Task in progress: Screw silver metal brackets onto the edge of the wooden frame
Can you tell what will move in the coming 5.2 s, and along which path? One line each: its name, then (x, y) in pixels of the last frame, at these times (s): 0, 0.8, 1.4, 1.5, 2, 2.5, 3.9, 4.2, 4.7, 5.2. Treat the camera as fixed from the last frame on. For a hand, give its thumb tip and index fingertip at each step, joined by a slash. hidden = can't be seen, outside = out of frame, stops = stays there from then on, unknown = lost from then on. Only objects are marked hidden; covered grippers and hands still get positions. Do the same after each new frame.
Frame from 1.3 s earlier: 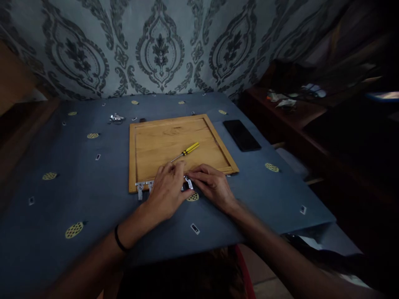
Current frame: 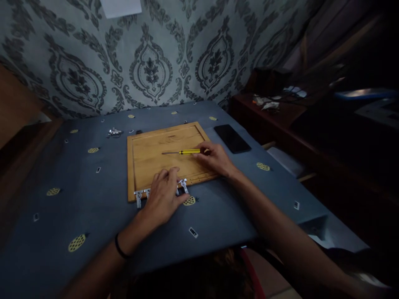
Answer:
yellow and black screwdriver: (185, 152) (205, 159) (202, 160) (202, 161) (188, 160) (182, 161) (186, 161) (187, 164) (191, 160) (190, 161)
right hand: (192, 153)/(194, 152) (212, 148)/(207, 151) (207, 150)/(204, 152) (206, 152)/(203, 153) (183, 160)/(188, 159) (178, 161)/(180, 161) (186, 159)/(185, 155) (179, 167)/(192, 159) (189, 158)/(190, 155) (187, 161)/(187, 157)

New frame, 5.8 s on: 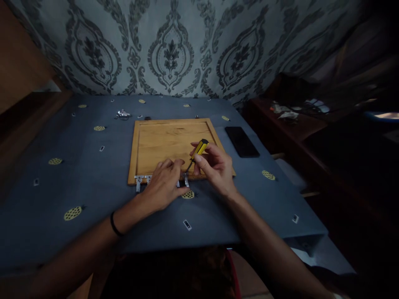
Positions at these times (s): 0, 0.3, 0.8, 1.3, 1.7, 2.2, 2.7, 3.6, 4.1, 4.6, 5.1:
yellow and black screwdriver: (197, 153) (197, 157) (196, 155) (206, 151) (203, 152) (200, 153) (198, 153) (203, 153) (201, 155) (203, 157) (210, 154)
right hand: (191, 157)/(192, 150) (186, 162)/(196, 157) (187, 162)/(196, 157) (201, 149)/(200, 145) (197, 151)/(196, 147) (194, 155)/(191, 152) (191, 158)/(194, 154) (193, 155)/(204, 154) (194, 157)/(199, 155) (194, 158)/(199, 157) (211, 149)/(207, 146)

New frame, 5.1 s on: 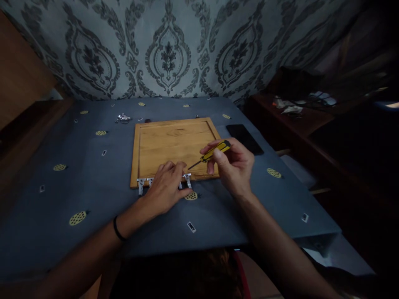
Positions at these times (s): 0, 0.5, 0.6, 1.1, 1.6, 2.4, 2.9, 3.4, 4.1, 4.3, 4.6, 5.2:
yellow and black screwdriver: (210, 154) (203, 157) (202, 157) (203, 161) (204, 159) (204, 157) (203, 158) (212, 158) (206, 157) (205, 158) (203, 157) (200, 158)
right hand: (211, 150)/(207, 147) (201, 154)/(199, 152) (201, 154)/(199, 152) (194, 164)/(203, 160) (196, 158)/(206, 157) (195, 155)/(206, 156) (196, 156)/(200, 152) (210, 152)/(220, 156) (199, 152)/(208, 155) (197, 154)/(208, 156) (204, 151)/(199, 147) (198, 159)/(195, 157)

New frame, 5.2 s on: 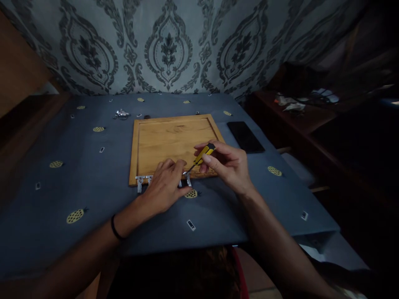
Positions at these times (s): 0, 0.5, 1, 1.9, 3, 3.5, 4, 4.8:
right hand: (199, 157)/(196, 155) (193, 159)/(207, 158) (200, 153)/(212, 155) (193, 159)/(207, 157) (197, 155)/(204, 152) (192, 160)/(203, 158) (204, 153)/(206, 151) (195, 159)/(196, 156)

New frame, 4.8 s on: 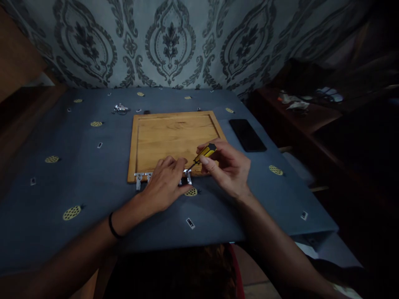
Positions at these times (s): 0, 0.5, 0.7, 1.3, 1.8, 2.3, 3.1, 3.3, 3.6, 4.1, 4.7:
yellow and black screwdriver: (202, 155) (202, 154) (203, 153) (206, 151) (204, 157) (204, 157) (203, 155) (203, 155) (220, 148) (207, 153) (203, 154)
right hand: (197, 157)/(198, 154) (196, 156)/(197, 152) (195, 156)/(200, 153) (197, 153)/(205, 151) (192, 159)/(211, 159) (192, 157)/(210, 160) (196, 160)/(198, 154) (196, 159)/(198, 154) (216, 146)/(216, 145) (202, 153)/(203, 153) (199, 156)/(198, 154)

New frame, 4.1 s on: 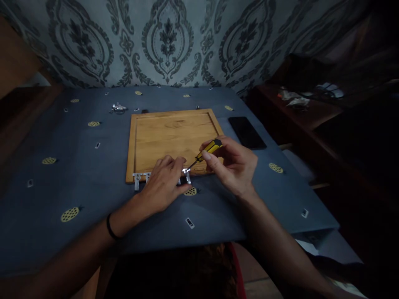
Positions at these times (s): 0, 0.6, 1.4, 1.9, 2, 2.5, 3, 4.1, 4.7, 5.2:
right hand: (200, 152)/(202, 152) (197, 155)/(197, 153) (209, 147)/(206, 143) (199, 151)/(198, 148) (199, 152)/(197, 148) (202, 150)/(201, 144) (199, 152)/(199, 146) (197, 154)/(194, 146) (196, 155)/(198, 151) (201, 151)/(202, 146)

